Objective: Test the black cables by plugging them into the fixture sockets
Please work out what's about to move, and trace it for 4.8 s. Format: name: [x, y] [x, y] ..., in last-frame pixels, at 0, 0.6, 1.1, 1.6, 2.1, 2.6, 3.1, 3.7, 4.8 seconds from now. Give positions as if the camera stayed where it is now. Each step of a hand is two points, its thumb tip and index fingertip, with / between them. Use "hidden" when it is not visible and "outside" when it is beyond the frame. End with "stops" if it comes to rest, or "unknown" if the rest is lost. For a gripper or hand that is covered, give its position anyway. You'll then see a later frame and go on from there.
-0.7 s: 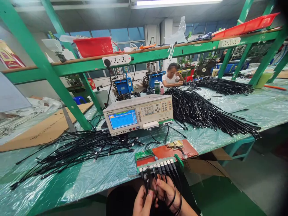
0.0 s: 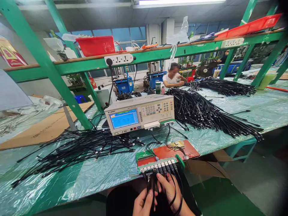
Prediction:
left hand: [152, 189]/[157, 196] [150, 190]/[152, 197] [144, 188]/[152, 195] [150, 188]/[154, 195] [153, 180]/[155, 185] [154, 178]/[159, 184] [145, 179]/[150, 181] [147, 188]/[148, 200] [148, 179]/[152, 190]
right hand: [156, 172]/[160, 187] [153, 179]/[154, 190] [153, 176]/[156, 186] [157, 179]/[151, 187] [158, 179]/[154, 182] [159, 179]/[155, 178] [159, 179]/[155, 183] [159, 179]/[156, 185] [159, 179]/[155, 191]

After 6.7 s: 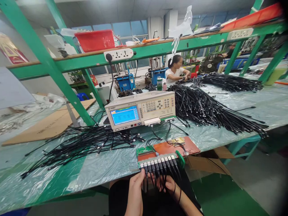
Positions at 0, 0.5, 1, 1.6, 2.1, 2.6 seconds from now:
bundle of black USB cables: [158, 178] [163, 189] [163, 189] outside [137, 185] [161, 151]
left hand: [146, 168]/[153, 175] outside/[136, 214] outside outside unknown
right hand: [166, 183]/[157, 186] [190, 194]/[186, 203] outside outside unknown

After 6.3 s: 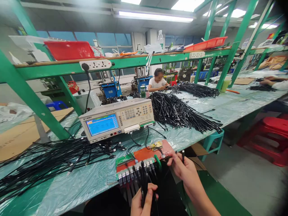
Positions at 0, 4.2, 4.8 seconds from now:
right hand: [173, 153]/[168, 159] [165, 156]/[164, 165] [164, 156]/[169, 167]

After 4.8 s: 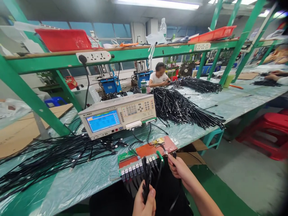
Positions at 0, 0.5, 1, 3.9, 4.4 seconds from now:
bundle of black USB cables: [147, 179] [150, 179] [141, 182] [148, 182] [144, 178]
left hand: [153, 187]/[153, 193] [155, 187]/[155, 188] [148, 183]/[150, 188] [156, 183]/[156, 184] [149, 179]/[155, 184]
right hand: [166, 153]/[171, 163] [164, 165]/[162, 171] [172, 157]/[169, 166] [167, 164]/[170, 170] [174, 156]/[170, 160]

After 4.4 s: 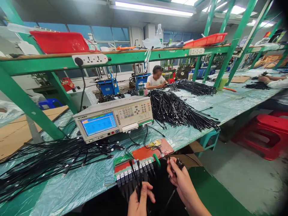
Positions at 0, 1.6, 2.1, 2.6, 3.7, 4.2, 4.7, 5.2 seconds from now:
bundle of black USB cables: [140, 183] [143, 187] [145, 189] [150, 191] [143, 183] stops
right hand: [170, 159]/[167, 163] [163, 153]/[162, 164] [163, 154]/[164, 164] [160, 162]/[160, 168] [166, 157]/[166, 167] [165, 154]/[162, 163] [163, 154]/[165, 165] [166, 161]/[168, 172]

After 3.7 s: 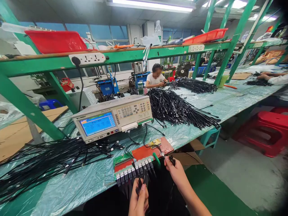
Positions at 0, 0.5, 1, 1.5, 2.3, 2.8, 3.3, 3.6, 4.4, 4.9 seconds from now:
bundle of black USB cables: [142, 182] [142, 181] [140, 182] [141, 180] [143, 180] [144, 180] [145, 181] [147, 183] [147, 182] [152, 186]
left hand: [144, 182]/[146, 183] [145, 184]/[147, 185] [143, 184]/[147, 185] [145, 183]/[148, 184] [146, 183]/[153, 183] [148, 183]/[155, 184] [149, 183]/[156, 186] [151, 184]/[158, 188] [152, 186]/[156, 196] [160, 189]/[163, 202]

